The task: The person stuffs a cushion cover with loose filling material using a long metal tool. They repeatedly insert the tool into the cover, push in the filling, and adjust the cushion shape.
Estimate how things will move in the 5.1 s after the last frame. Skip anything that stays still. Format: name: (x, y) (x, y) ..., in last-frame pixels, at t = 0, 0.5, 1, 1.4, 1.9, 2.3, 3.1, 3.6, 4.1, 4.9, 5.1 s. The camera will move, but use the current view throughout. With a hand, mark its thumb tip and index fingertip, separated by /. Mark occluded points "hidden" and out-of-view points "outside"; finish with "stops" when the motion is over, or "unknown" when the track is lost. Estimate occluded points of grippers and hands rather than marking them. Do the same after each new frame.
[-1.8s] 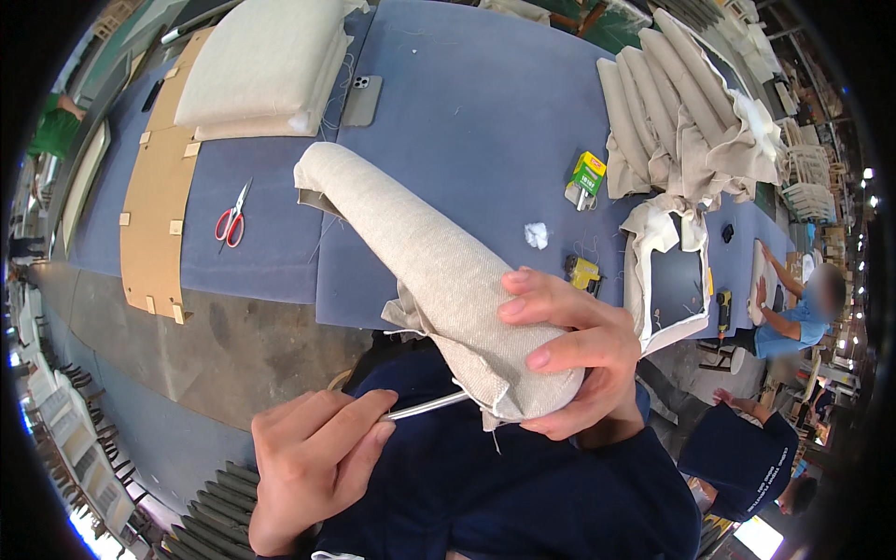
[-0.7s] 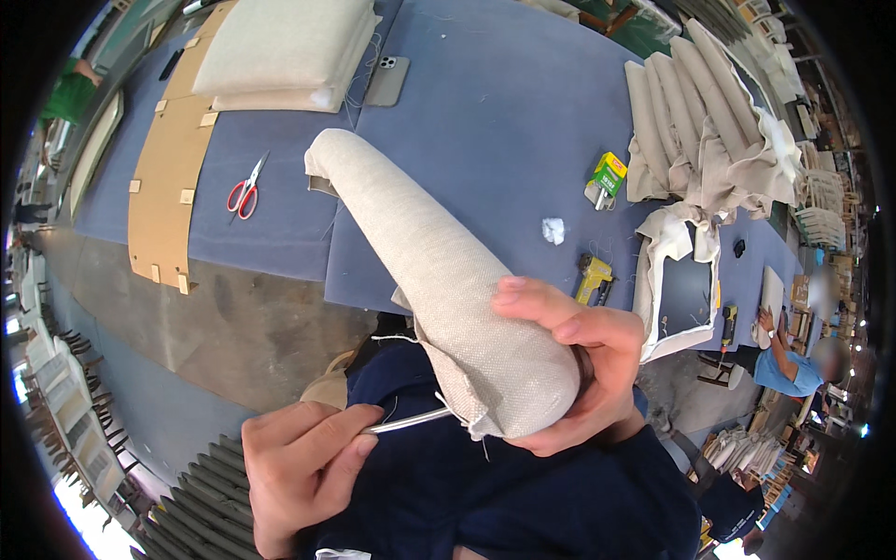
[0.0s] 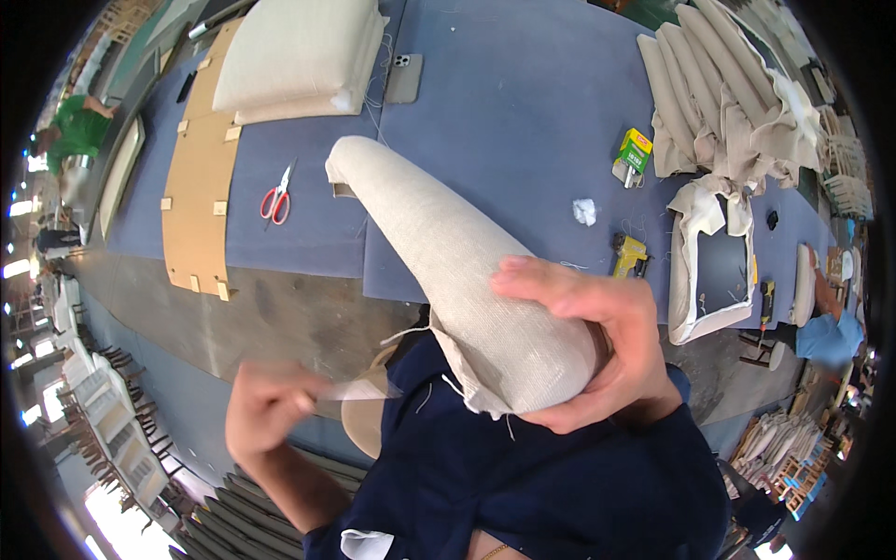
beige fabric-covered cushion: (462, 280) (474, 256) (470, 267) (474, 294) stops
long yellow-handled screwdriver: (336, 391) (349, 239) (311, 207) (535, 121) (557, 156) (612, 189) (562, 109) (572, 115) (602, 125) (630, 126) (667, 198)
white wad of filling: (585, 211) (585, 211) (585, 211) (585, 211) (579, 204) (678, 196) (697, 199) (601, 183) (588, 205) (389, 56) (389, 56)
small white tuft of filling: hidden hidden hidden hidden hidden hidden (606, 137) (588, 152) (618, 175) (633, 165) (608, 174)
left hand: (312, 382)/(324, 366) (351, 275)/(339, 251) (341, 224)/(357, 228) (559, 151)/(548, 170) (574, 179)/(555, 184) (617, 200)/(601, 192) (597, 145)/(586, 159) (584, 148)/(591, 147) (616, 164)/(605, 160) (619, 154)/(627, 147) (602, 206)/(626, 189)
right hand: (517, 410)/(530, 300) (494, 328)/(531, 219) (453, 361)/(487, 306) (647, 301)/(633, 284) (579, 201)/(582, 193) (696, 185)/(674, 174) (696, 198)/(689, 191) (624, 182)/(619, 175) (635, 190)/(627, 187) (652, 171)/(656, 144) (641, 197)/(642, 148)

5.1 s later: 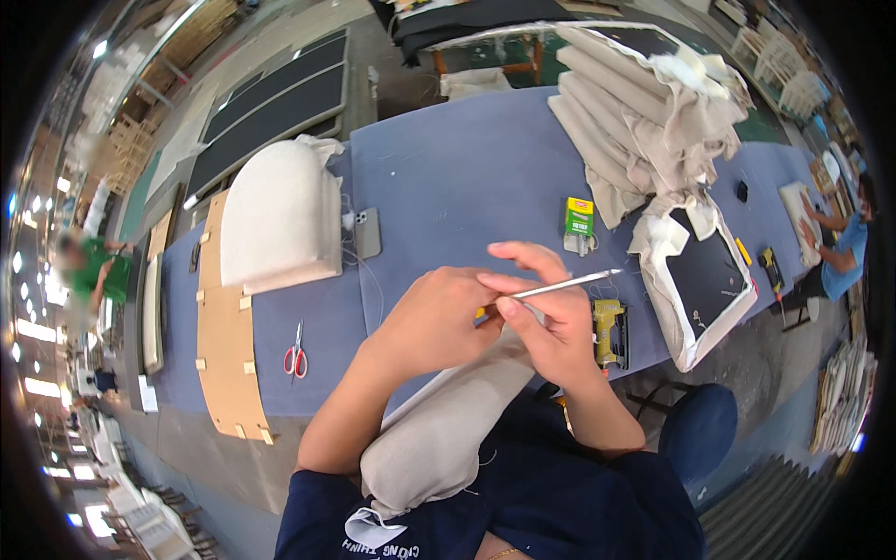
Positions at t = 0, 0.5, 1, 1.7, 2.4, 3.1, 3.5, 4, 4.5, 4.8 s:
beige fabric-covered cushion: (459, 413) (459, 413) (471, 386) (425, 351) (425, 351) (413, 354) (414, 353) (412, 355) (413, 356) (420, 355)
long yellow-handled screwdriver: (539, 291) (486, 354) (505, 266) (499, 380) (463, 417) (441, 394) (438, 388) (443, 386) (432, 396) (437, 392)
small white tuft of filling: (488, 293) (418, 351) (450, 256) (411, 371) (359, 386) (351, 385) (348, 388) hidden hidden hidden
left hand: (493, 319)/(510, 297) (396, 348)/(404, 324) (396, 512)/(377, 437) (333, 356)/(326, 359) (340, 381)/(322, 380) (325, 375)/(322, 374) (312, 382)/(320, 385) (306, 384)/(319, 386) (308, 382)/(320, 383) (327, 419)/(329, 407)
right hand: (501, 308)/(488, 271) (438, 362)/(437, 334) (443, 250)/(436, 253) (429, 378)/(418, 365) (434, 442)/(437, 413) (470, 410)/(448, 392) (471, 399)/(440, 386) (476, 404)/(456, 378) (459, 411)/(442, 385) (461, 407)/(446, 380)

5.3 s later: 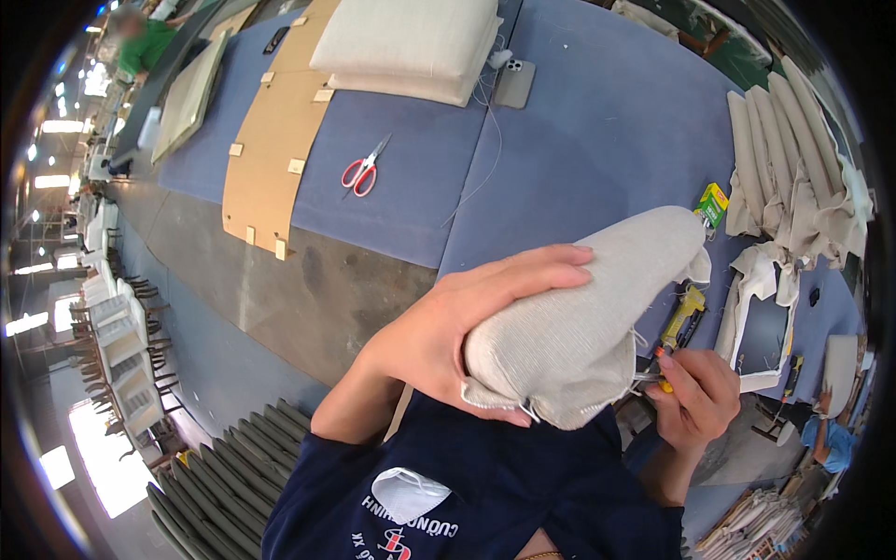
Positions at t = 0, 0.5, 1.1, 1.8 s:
beige fabric-covered cushion: (581, 319) (580, 328) (581, 336) (596, 331)
long yellow-handled screwdriver: (655, 378) (667, 411) (668, 426) (676, 412)
left hand: (515, 428)/(580, 276) (536, 446)/(605, 312) (542, 457)/(607, 327) (556, 434)/(628, 313)
right hand: (637, 392)/(660, 354) (645, 425)/(671, 387) (641, 445)/(670, 402) (653, 428)/(678, 387)

